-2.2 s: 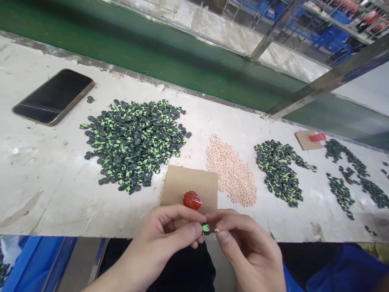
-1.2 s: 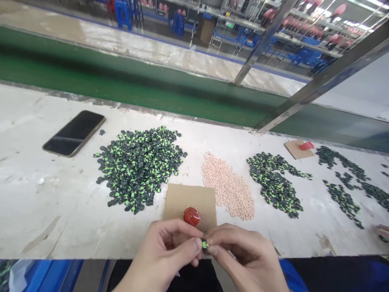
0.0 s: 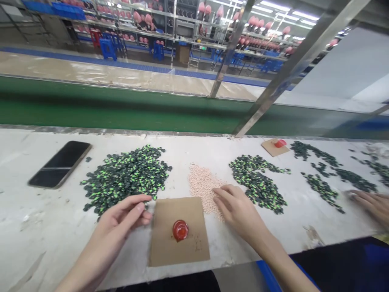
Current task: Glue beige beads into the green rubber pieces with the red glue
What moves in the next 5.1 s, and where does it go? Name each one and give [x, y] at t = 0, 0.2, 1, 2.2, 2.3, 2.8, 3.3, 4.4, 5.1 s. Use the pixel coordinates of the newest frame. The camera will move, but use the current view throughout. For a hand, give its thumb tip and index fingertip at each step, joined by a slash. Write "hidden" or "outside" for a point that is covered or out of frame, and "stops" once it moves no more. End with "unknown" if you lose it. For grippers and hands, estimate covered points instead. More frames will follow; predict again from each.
black and green rubber piece: [146, 205] [148, 211] hidden hidden hidden hidden [165, 235] [190, 254] [192, 260]
beige bead: hidden hidden [214, 239] [197, 242] [196, 244] [196, 245] [191, 236] [203, 252] hidden
left hand: [150, 201]/[150, 200] [150, 202]/[152, 206] [197, 243]/[213, 245] [185, 242]/[197, 251] [185, 241]/[195, 252] [179, 242]/[186, 249] [162, 236]/[171, 233] [188, 252]/[189, 250] [195, 264]/[195, 264]
right hand: [220, 196]/[212, 195] [221, 196]/[212, 199] [211, 240]/[214, 231] [198, 241]/[197, 247] [198, 243]/[195, 252] [197, 242]/[197, 249] [195, 236]/[190, 242] [203, 252]/[202, 254] [195, 256]/[194, 268]

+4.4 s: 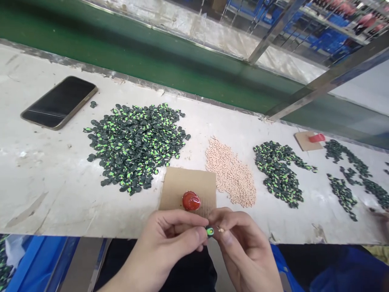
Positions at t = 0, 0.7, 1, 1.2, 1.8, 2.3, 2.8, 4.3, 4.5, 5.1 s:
black and green rubber piece: [210, 232] [209, 237] [212, 236] [240, 193] hidden hidden hidden hidden hidden hidden
black and green rubber piece: hidden hidden hidden hidden hidden [172, 175] hidden [181, 205] [176, 199] [174, 199]
beige bead: hidden hidden hidden hidden hidden hidden hidden [209, 210] [202, 208] [201, 209]
left hand: [208, 230]/[208, 227] [212, 241]/[214, 243] [212, 233]/[204, 232] [172, 174]/[172, 159] [162, 153]/[159, 150] [185, 182]/[175, 175] [222, 216]/[243, 218] [181, 205]/[187, 210] [174, 200]/[182, 202] [171, 199]/[180, 201]
right hand: [220, 230]/[222, 234] [212, 233]/[212, 245] [206, 246]/[211, 233] [244, 197]/[238, 194] [243, 179]/[235, 175] [250, 179]/[242, 179] [238, 216]/[234, 205] [209, 209]/[208, 217] [205, 208]/[201, 214] [204, 209]/[200, 213]

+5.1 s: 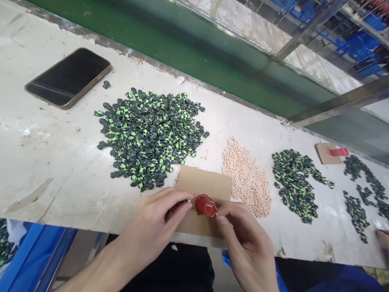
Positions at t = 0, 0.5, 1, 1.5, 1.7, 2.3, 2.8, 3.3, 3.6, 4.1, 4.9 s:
black and green rubber piece: [189, 201] [195, 209] [236, 245] [237, 248] [240, 250] [252, 257] [278, 205] hidden hidden hidden hidden
beige bead: [216, 214] [232, 219] [250, 249] [246, 249] [249, 251] [256, 256] hidden hidden hidden hidden hidden
beige bead: hidden hidden hidden hidden hidden hidden hidden hidden hidden [285, 201] [256, 223]
left hand: [186, 201]/[195, 204] [187, 207]/[206, 208] [227, 239]/[246, 246] [222, 241]/[246, 254] [221, 244]/[248, 260] [265, 262]/[245, 253] [214, 175]/[213, 166] [199, 134]/[196, 137] [226, 147]/[202, 148] [245, 204]/[229, 201] [254, 224]/[268, 233]
right hand: [220, 215]/[215, 219] [232, 217]/[230, 223] [251, 247]/[251, 253] [247, 245]/[247, 256] [244, 245]/[248, 261] [252, 254]/[257, 258] [276, 207]/[269, 206] [272, 185]/[264, 177] [255, 178]/[239, 181] [285, 197]/[272, 199] [251, 225]/[254, 221]

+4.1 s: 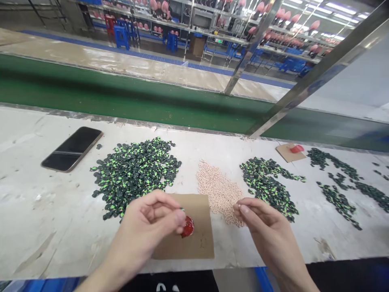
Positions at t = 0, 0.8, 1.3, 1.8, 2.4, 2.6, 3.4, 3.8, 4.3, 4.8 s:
black and green rubber piece: [182, 211] hidden hidden hidden hidden hidden [203, 255] [200, 253] [199, 253] hidden
beige bead: [239, 206] [214, 230] [205, 231] [197, 233] [194, 235] [196, 235] [208, 254] [205, 253] [202, 251] hidden
left hand: [189, 214]/[179, 215] [202, 228]/[214, 233] [196, 237]/[205, 237] [166, 226]/[172, 230] [167, 225]/[173, 225] [163, 226]/[171, 225] [203, 258]/[202, 250] [197, 249]/[199, 250] [204, 243]/[197, 241] [155, 182]/[155, 172]
right hand: [236, 203]/[233, 207] [212, 233]/[213, 228] [205, 236]/[203, 238] [200, 233]/[196, 239] [198, 235]/[192, 240] [199, 235]/[194, 239] [207, 251]/[208, 258] [203, 253]/[204, 257] [201, 261]/[206, 249] unknown

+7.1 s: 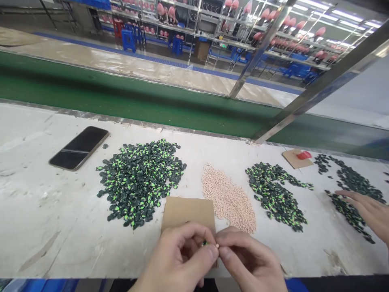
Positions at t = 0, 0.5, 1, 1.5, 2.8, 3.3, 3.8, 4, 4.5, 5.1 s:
black and green rubber piece: [205, 243] [178, 238] [170, 229] [189, 244] [205, 248] [209, 249] hidden hidden hidden hidden
beige bead: [218, 246] [211, 244] [200, 240] [215, 246] [208, 245] hidden hidden hidden hidden hidden
left hand: [220, 248]/[213, 258] [185, 242]/[191, 240] [170, 230]/[178, 227] [188, 246]/[193, 239] [213, 246]/[205, 247] [208, 248]/[202, 249] [187, 213]/[188, 200] [143, 174]/[146, 171] [141, 171]/[140, 171] [181, 210]/[188, 211]
right hand: [217, 245]/[216, 249] [213, 242]/[211, 253] [206, 241]/[199, 245] [214, 244]/[213, 250] [207, 252]/[207, 245] [205, 256]/[206, 246] unknown

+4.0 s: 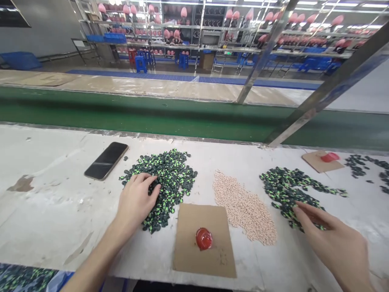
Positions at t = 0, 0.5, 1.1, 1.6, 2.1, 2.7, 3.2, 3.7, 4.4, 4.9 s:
black and green rubber piece: hidden hidden hidden hidden hidden [198, 252] [190, 241] [213, 257] [217, 265] [217, 256]
beige bead: hidden hidden hidden hidden [223, 251] [219, 251] [213, 246] [227, 258] [221, 263] [220, 254]
left hand: [158, 182]/[160, 179] [156, 179]/[156, 178] [193, 213]/[199, 215] [227, 246]/[242, 259] [225, 250]/[222, 264] [204, 253]/[203, 250] [190, 241]/[197, 240] [216, 259]/[213, 254] [223, 266]/[219, 263] [219, 251]/[216, 256]
right hand: [292, 205]/[292, 209] [252, 207]/[247, 201] [248, 209]/[244, 211] [239, 250]/[242, 250] [225, 250]/[228, 256] [221, 252]/[218, 260] [217, 245]/[212, 252] [226, 257]/[225, 260] [220, 259]/[221, 269] [217, 264]/[222, 248]

